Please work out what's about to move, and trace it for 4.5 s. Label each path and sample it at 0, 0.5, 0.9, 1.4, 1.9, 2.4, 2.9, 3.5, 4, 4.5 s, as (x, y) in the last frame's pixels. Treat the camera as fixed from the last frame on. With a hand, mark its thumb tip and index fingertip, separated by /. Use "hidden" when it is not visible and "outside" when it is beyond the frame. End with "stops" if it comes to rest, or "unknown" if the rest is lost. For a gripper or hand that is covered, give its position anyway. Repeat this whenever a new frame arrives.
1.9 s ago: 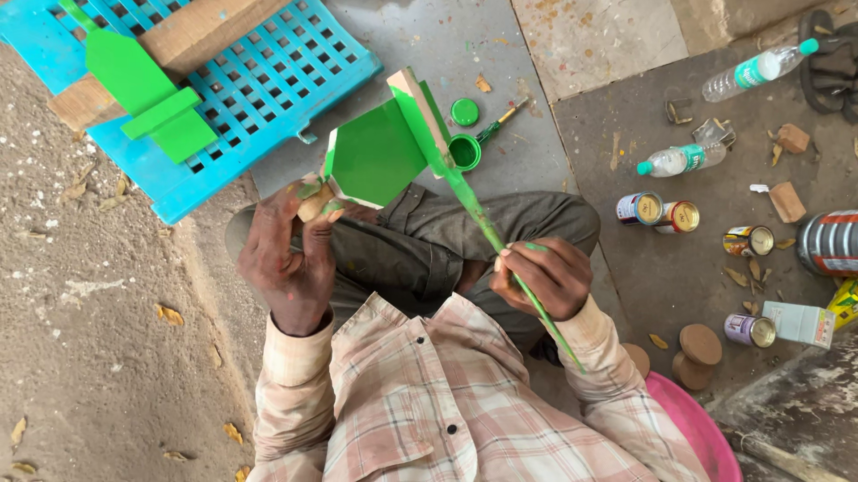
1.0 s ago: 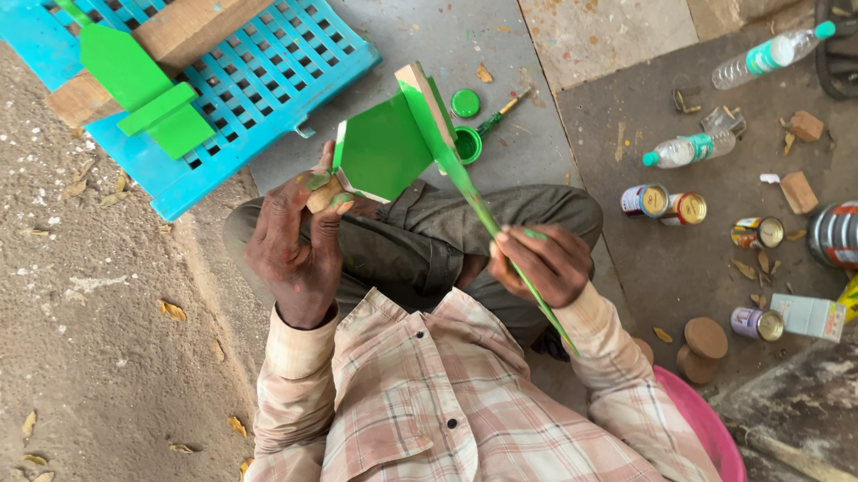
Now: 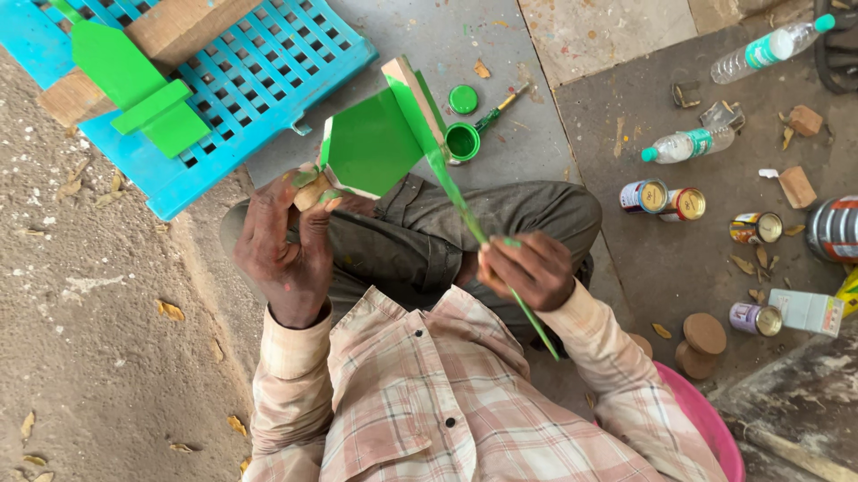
green wooden paddle with crossbar: (378, 138) (359, 135) (343, 155) (336, 166) (331, 166) (343, 162) (383, 181) (389, 192) stops
long green paintbrush: (488, 250) (510, 259) (529, 181) (495, 161) (507, 171) (536, 174) (534, 176) (543, 175) (543, 142) (547, 168)
left hand: (329, 194)/(302, 171) (307, 195)/(280, 176) (285, 227)/(267, 210) (291, 242)/(258, 219) (283, 240)/(253, 218) (289, 238)/(283, 212) (349, 252)/(348, 224) (359, 269)/(359, 244) stops
right hand: (487, 252)/(490, 250) (502, 259)/(511, 252) (518, 169)/(522, 164) (474, 146)/(480, 143) (488, 159)/(493, 155) (518, 166)/(523, 161) (547, 182)/(548, 173) (533, 177)/(533, 167) (540, 145)/(543, 133) (550, 168)/(552, 162)

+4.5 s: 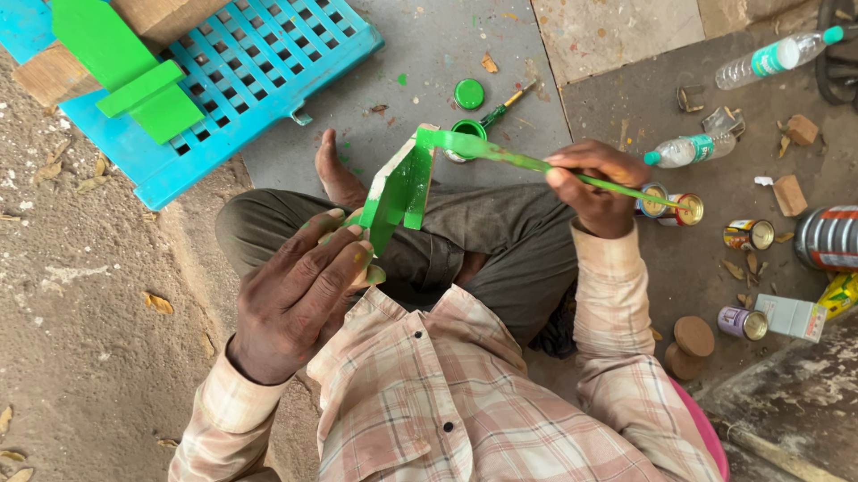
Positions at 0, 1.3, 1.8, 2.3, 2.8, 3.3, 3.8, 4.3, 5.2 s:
green wooden paddle with crossbar: (395, 191) (360, 210) (339, 214) (340, 217) (340, 216) (341, 217) (336, 217) (346, 226) (332, 222)
long green paintbrush: (552, 169) (518, 200) (507, 220) (503, 215) (502, 224) (512, 229) (519, 248) (555, 209) (560, 268)
left hand: (359, 269)/(360, 242) (254, 273)/(239, 244) (215, 282)/(202, 256) (213, 283)/(197, 255) (215, 281)/(202, 252) (212, 278)/(200, 249) (208, 283)/(194, 252) (211, 287)/(202, 256) (194, 283)/(183, 251)
right hand: (556, 169)/(558, 163) (536, 210)/(535, 200) (515, 222)/(521, 215) (514, 223)/(522, 216) (500, 227)/(508, 217) (513, 225)/(520, 217) (509, 252)/(516, 243) (530, 196)/(537, 195) (542, 265)/(550, 248)

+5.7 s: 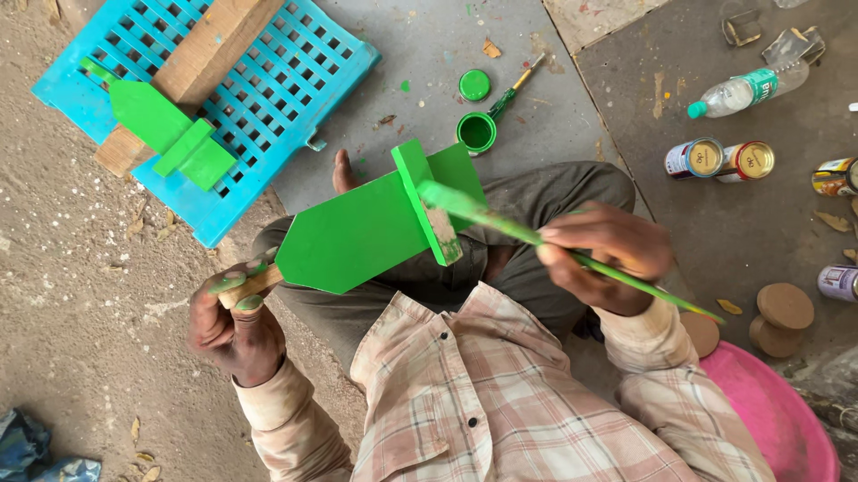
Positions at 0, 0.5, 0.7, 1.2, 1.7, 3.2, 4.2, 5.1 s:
green wooden paddle with crossbar: (359, 228) (365, 232) (361, 229) (360, 229) (355, 229) (345, 190) (328, 171) (353, 103)
long green paintbrush: (566, 250) (603, 237) (582, 227) (624, 283) (582, 253) (572, 247) (580, 200) (549, 149)
left hand: (246, 299)/(235, 276) (255, 302)/(244, 275) (248, 303)/(238, 277) (243, 302)/(232, 276) (241, 303)/(229, 277) (238, 265)/(233, 245) (261, 245)/(264, 222) (280, 179)/(282, 157)
right hand: (549, 250)/(557, 237) (553, 230)/(561, 222) (552, 214)/(561, 206) (582, 265)/(587, 255) (559, 243)/(573, 228) (566, 241)/(571, 232) (598, 217)/(604, 199) (537, 134)/(543, 127)

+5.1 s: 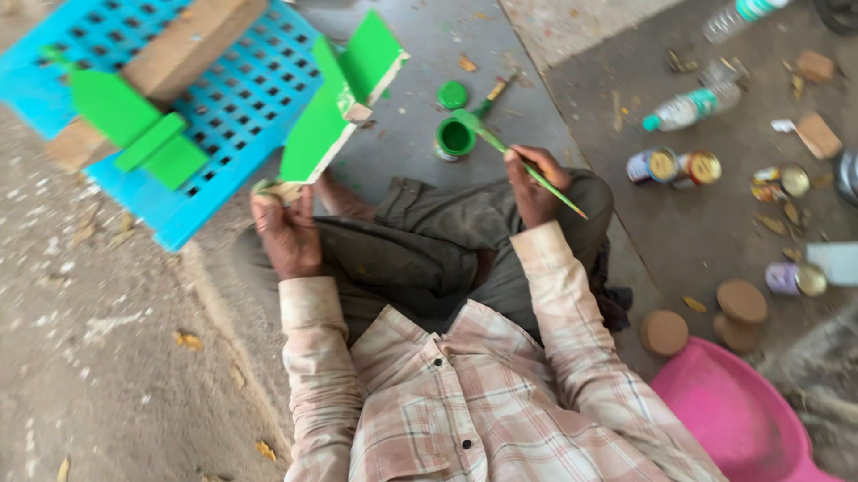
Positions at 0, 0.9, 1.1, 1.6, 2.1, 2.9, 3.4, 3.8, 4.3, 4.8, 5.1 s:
green wooden paddle with crossbar: (331, 112) (368, 146) (367, 147) (365, 145) (369, 146) (390, 153) (395, 155) (395, 157) (392, 158) (378, 153) (370, 158)
long green paintbrush: (520, 162) (500, 158) (496, 159) (517, 171) (528, 173) (542, 206) (541, 205) (541, 215) (527, 204) (550, 214) (529, 223)
left hand: (252, 186)/(255, 165) (278, 209)/(279, 194) (277, 210)/(277, 196) (278, 210)/(277, 195) (281, 213)/(282, 198) (302, 215)/(305, 201) (308, 215)/(310, 201) (307, 216)/(310, 202) (302, 214)/(306, 202) (280, 212)/(291, 199) (269, 224)/(280, 212)
right hand: (509, 148)/(514, 142) (478, 146)/(483, 144) (473, 148)/(479, 147) (500, 159)/(506, 156) (513, 163)/(517, 160) (539, 202)/(545, 194) (529, 197)/(536, 186) (524, 206)/(531, 196) (515, 202)/(523, 193) (554, 220)/(561, 209) (536, 230)/(542, 217)

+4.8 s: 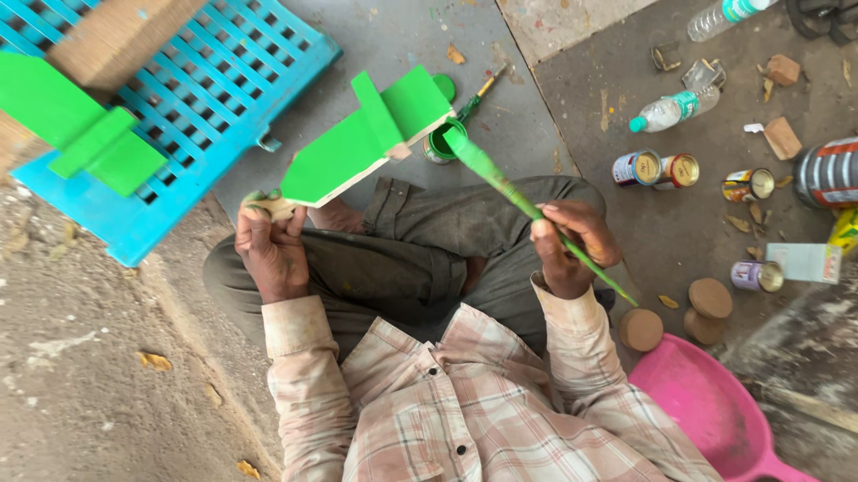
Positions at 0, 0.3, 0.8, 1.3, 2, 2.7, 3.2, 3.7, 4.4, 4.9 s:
green wooden paddle with crossbar: (355, 145) (347, 150) (347, 153) (346, 155) (334, 164) (335, 166) (335, 166) (332, 166) (327, 166) (313, 171)
long green paintbrush: (539, 217) (518, 227) (499, 225) (499, 224) (489, 243) (480, 244) (521, 225) (512, 226) (530, 210) (506, 163)
left hand: (250, 209)/(261, 194) (237, 223)/(249, 209) (238, 229)/(253, 215) (240, 232)/(254, 219) (233, 242)/(247, 226) (230, 245)/(247, 228) (229, 245)/(246, 228) (229, 244)/(246, 229) (228, 241)/(243, 226) (216, 250)/(226, 229)
right hand: (543, 223)/(550, 212) (526, 234)/(532, 221) (498, 224)/(504, 214) (498, 223)/(502, 213) (479, 253)/(490, 253) (481, 247)/(491, 241) (522, 230)/(529, 218) (513, 228)/(521, 218) (528, 214)/(536, 204) (490, 149)/(491, 146)

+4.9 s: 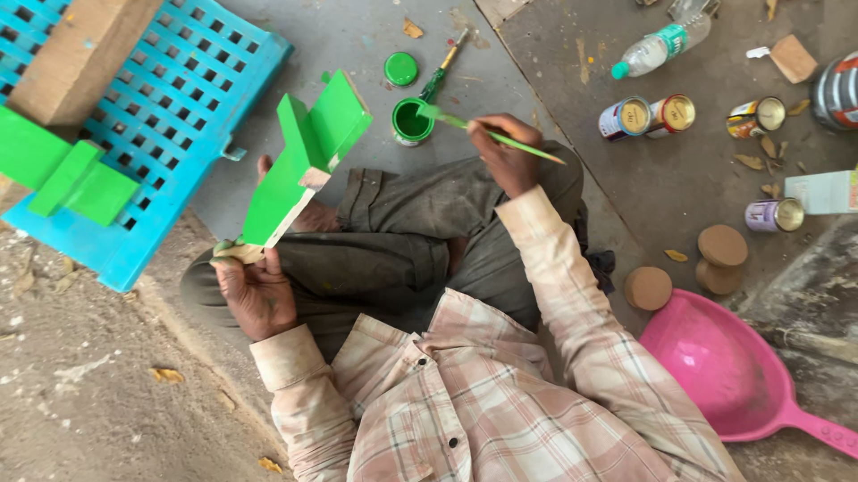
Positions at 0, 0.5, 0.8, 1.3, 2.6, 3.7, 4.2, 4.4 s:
green wooden paddle with crossbar: (298, 171) (310, 177) (305, 173) (297, 158) (338, 152) stops
long green paintbrush: (489, 134) (461, 129) (472, 131) (498, 139) (469, 201) (480, 203) (494, 195) (470, 221)
left hand: (215, 263)/(222, 241) (225, 267)/(234, 245) (226, 264)/(230, 242) (221, 258)/(230, 237) (252, 246)/(257, 231) (241, 249)/(254, 232) stops
right hand: (470, 122)/(473, 118) (435, 117)/(438, 117) (450, 117)/(454, 118) (481, 126)/(485, 124) (476, 200)/(475, 188) (473, 217)/(484, 200) (491, 197)/(496, 187) (466, 233)/(472, 218)

